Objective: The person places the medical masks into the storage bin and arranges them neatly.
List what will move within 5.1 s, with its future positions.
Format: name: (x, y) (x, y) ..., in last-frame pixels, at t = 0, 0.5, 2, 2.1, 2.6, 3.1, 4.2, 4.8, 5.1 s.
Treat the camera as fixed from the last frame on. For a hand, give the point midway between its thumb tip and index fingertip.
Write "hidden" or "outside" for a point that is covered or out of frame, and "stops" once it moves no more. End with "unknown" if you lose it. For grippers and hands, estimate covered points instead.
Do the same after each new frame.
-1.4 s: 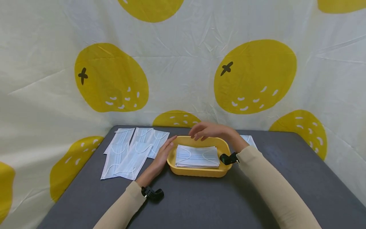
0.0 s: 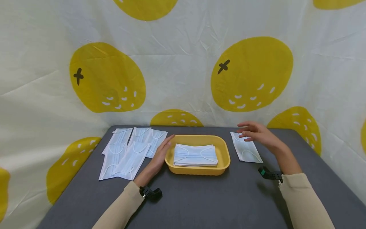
right hand: (244, 130) (248, 132) (255, 143) (256, 144) (255, 146) (255, 145) (253, 143) (251, 140) (249, 138)

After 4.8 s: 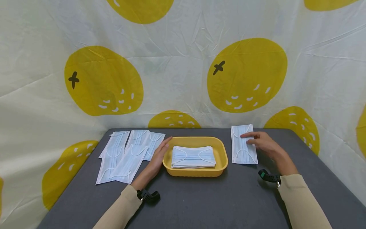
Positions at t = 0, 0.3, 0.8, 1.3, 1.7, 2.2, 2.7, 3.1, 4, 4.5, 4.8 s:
light blue medical mask: (244, 144) (244, 143) (244, 142) (244, 140) (244, 140) (242, 139) (241, 138) (240, 137) (228, 134) (219, 137) (213, 138)
right hand: (248, 140) (247, 139) (246, 139) (246, 137) (245, 136) (243, 135) (242, 134) (241, 132) (228, 130) (219, 132) (213, 134)

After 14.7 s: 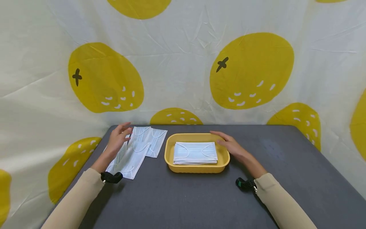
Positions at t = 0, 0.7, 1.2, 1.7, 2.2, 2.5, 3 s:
light blue medical mask: (124, 144) (124, 144) (118, 140) (117, 139) (117, 134) (117, 128) (115, 115)

